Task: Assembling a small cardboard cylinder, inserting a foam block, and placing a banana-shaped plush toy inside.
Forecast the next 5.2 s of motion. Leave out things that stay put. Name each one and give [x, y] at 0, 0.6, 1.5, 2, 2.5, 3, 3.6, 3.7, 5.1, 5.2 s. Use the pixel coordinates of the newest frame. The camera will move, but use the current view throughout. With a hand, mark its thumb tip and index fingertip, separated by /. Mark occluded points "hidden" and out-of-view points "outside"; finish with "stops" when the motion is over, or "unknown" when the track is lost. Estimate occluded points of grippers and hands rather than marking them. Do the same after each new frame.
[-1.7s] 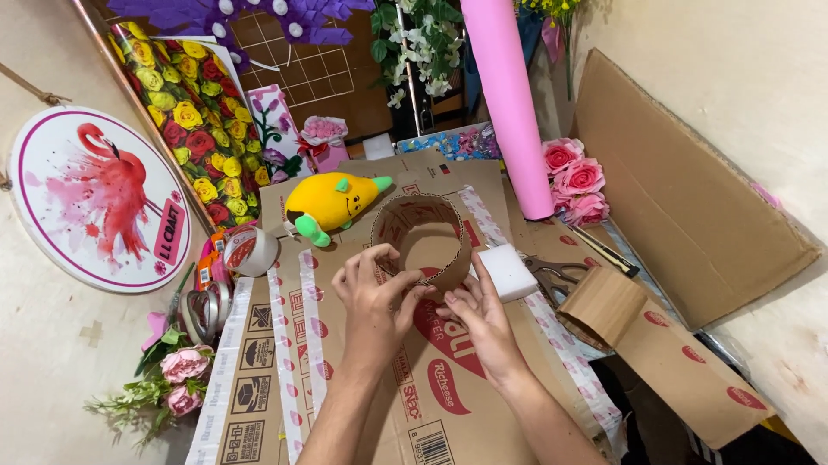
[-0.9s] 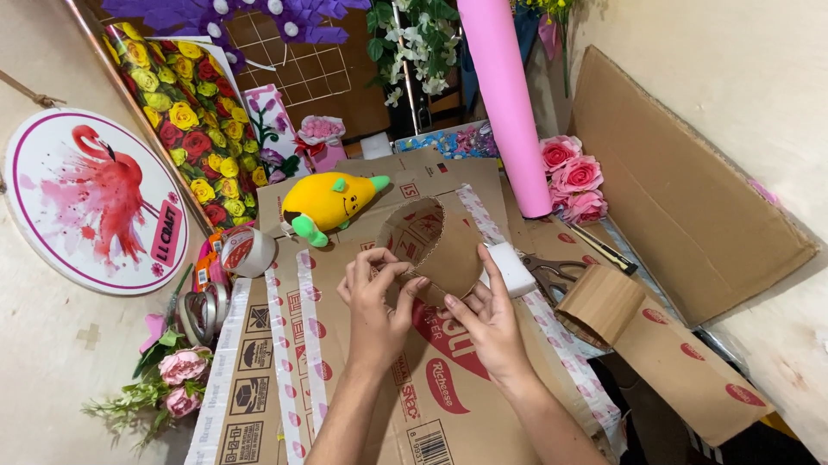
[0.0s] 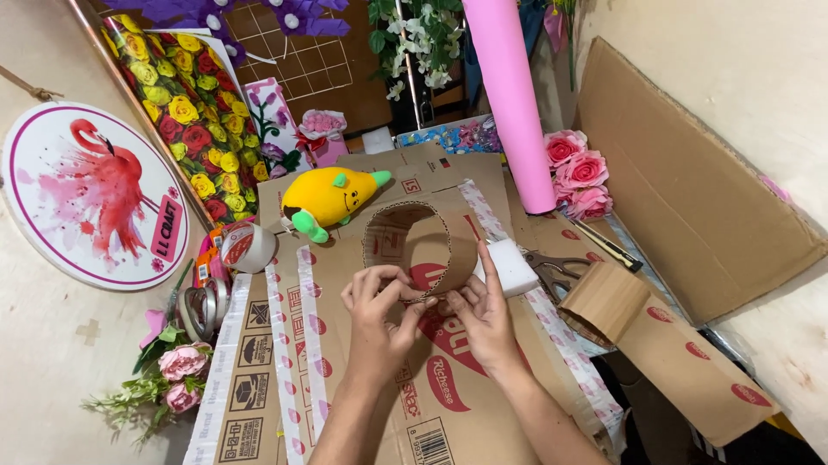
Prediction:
cardboard cylinder: [420, 251] [408, 248] [419, 257] [411, 269] [413, 268] [417, 255] [423, 254] [422, 254] [419, 261] [417, 263]
white foam block: [508, 267] [508, 267] [500, 264] [412, 225] [414, 239] [412, 248] [415, 262] stops
left hand: [430, 301]/[418, 303] [406, 298]/[405, 290] [422, 296]/[420, 286] [422, 297]/[420, 287] [423, 297]/[422, 282] [415, 297]/[412, 286] [412, 299]/[412, 289] [413, 296]/[414, 282] [415, 311]/[380, 253] [420, 312]/[379, 255]
right hand: [451, 295]/[485, 242] [428, 311]/[471, 254] [486, 291]/[506, 236] [398, 257]/[421, 188] [406, 274]/[428, 209] [413, 284]/[412, 228] [410, 313]/[426, 279] [413, 312]/[427, 280] [403, 315]/[408, 256] [400, 315]/[433, 221]

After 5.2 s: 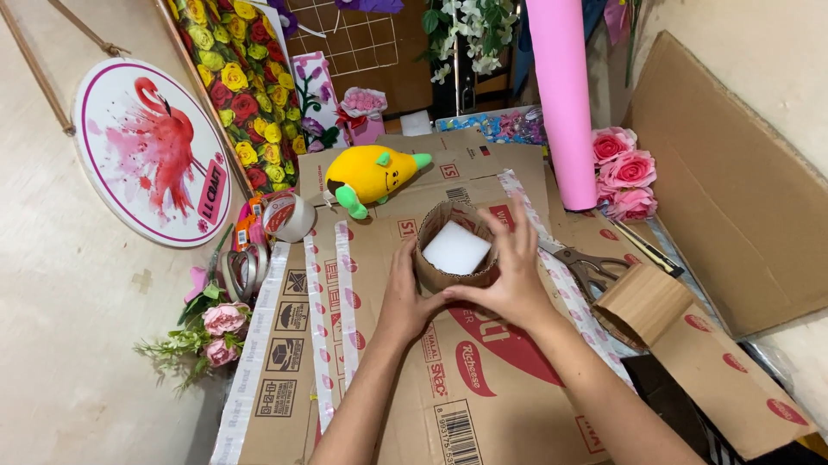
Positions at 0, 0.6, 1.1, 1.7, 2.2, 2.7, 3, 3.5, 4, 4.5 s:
cardboard cylinder: [457, 248] [460, 252] [462, 247] [464, 247] [464, 247] [464, 247] [461, 246] [460, 244] [461, 258] [476, 264]
yellow banana plush toy: [370, 173] [370, 173] [370, 173] [370, 173] [370, 173] [370, 173] [370, 173] [374, 179] [443, 138] [471, 212]
left hand: [453, 296]/[417, 237] [465, 305]/[419, 237] [465, 303]/[422, 235] [469, 301]/[423, 235] [469, 300]/[423, 239] [470, 300]/[428, 244] [413, 302]/[418, 259] [375, 202]/[349, 172] [472, 161]/[395, 131] [494, 247]/[443, 196]
right hand: [438, 296]/[478, 207] [442, 300]/[498, 230] [436, 290]/[501, 226] [435, 286]/[496, 224] stops

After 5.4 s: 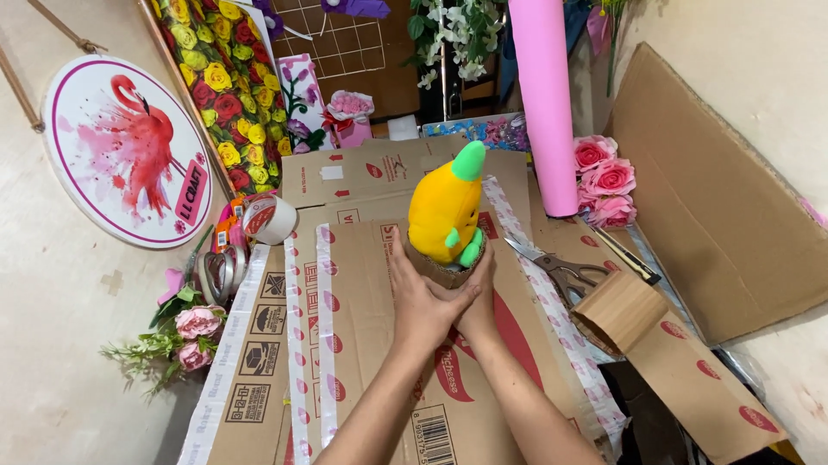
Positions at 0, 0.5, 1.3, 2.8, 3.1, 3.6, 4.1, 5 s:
cardboard cylinder: [442, 265] [433, 252] [432, 255] [438, 252] [441, 251] [438, 250] [434, 253] [436, 238]
yellow banana plush toy: [446, 211] [443, 195] [431, 202] [438, 200] [441, 202] [442, 201] [435, 203] [477, 191]
left hand: [482, 289]/[393, 223] [444, 271]/[403, 209] [445, 270]/[405, 207] [447, 267]/[404, 206] [449, 267]/[406, 206] [448, 266]/[406, 205] [447, 270]/[402, 204] [449, 274]/[407, 199]
right hand: [426, 271]/[487, 240] [460, 262]/[477, 228] [442, 209]/[452, 183] [492, 175]/[460, 190] [494, 151]/[445, 182] [484, 206]/[477, 205] [429, 220]/[451, 176] [488, 207]/[509, 185]

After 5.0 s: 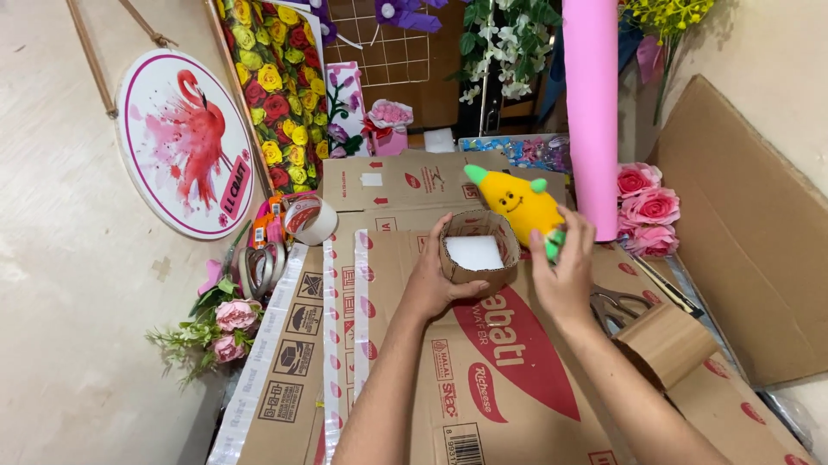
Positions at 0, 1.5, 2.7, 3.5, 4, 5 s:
yellow banana plush toy: [520, 211] [554, 190] stops
left hand: [490, 291]/[452, 213] [488, 295]/[454, 216] [491, 308]/[453, 215] [479, 293]/[476, 282] [483, 301]/[475, 292] [480, 294]/[474, 286]
right hand: [534, 228]/[555, 207] [475, 279]/[518, 246] [483, 289]/[533, 247] [510, 275]/[536, 249] [515, 274]/[535, 254] [548, 273]/[538, 242]

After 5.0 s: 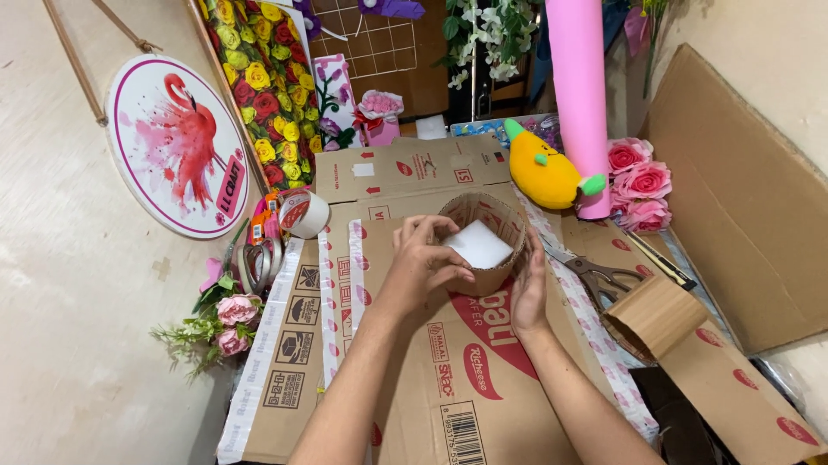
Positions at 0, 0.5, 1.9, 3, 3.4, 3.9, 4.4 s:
cardboard cylinder: [481, 244] [466, 193] [443, 210] [434, 195] [427, 196] [446, 199] [479, 232]
left hand: [472, 277]/[465, 269] [433, 223]/[428, 226] [388, 230]/[403, 226] [386, 208]/[398, 214] [383, 206]/[386, 212] [443, 227]/[430, 224] [500, 271]/[490, 270]
right hand: [539, 252]/[530, 223] [556, 254]/[529, 227] [511, 252]/[505, 229] [506, 253]/[502, 233] [505, 253]/[500, 234] [508, 253]/[497, 236] [556, 260]/[530, 237]

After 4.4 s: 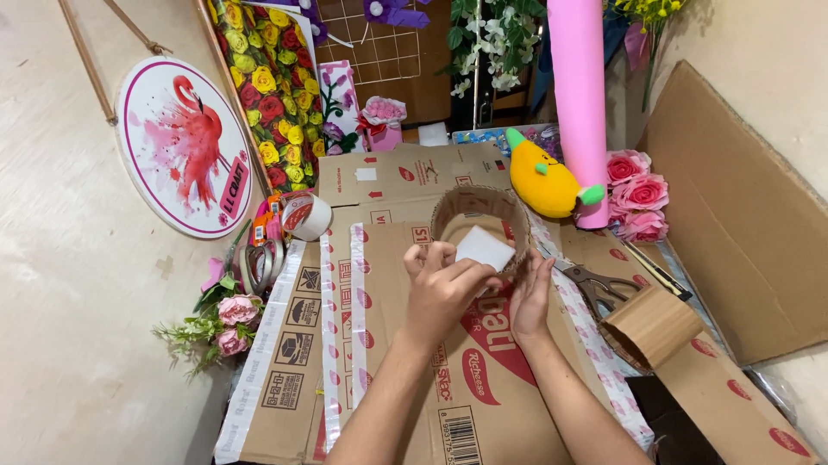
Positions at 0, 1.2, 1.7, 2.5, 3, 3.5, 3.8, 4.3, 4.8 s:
cardboard cylinder: [480, 236] [489, 261] [488, 261] [481, 261] [486, 260] stops
white foam block: [483, 251] [483, 251] [483, 251] [477, 259] [476, 250] [481, 249] [493, 245] [551, 202] [548, 235]
left hand: [500, 274]/[490, 274] [497, 313]/[447, 239] [497, 314]/[448, 239] [496, 313]/[453, 243] [497, 308]/[450, 239] [498, 308]/[450, 240] [498, 308]/[450, 241] [498, 306]/[450, 241] [493, 302]/[447, 244]
right hand: [555, 265]/[529, 242] [521, 273]/[528, 245] [525, 263]/[525, 262] [486, 292]/[503, 248] [495, 267]/[493, 230] [509, 254]/[487, 231] [521, 260]/[498, 226] [545, 211]/[564, 210] [530, 261]/[559, 225]

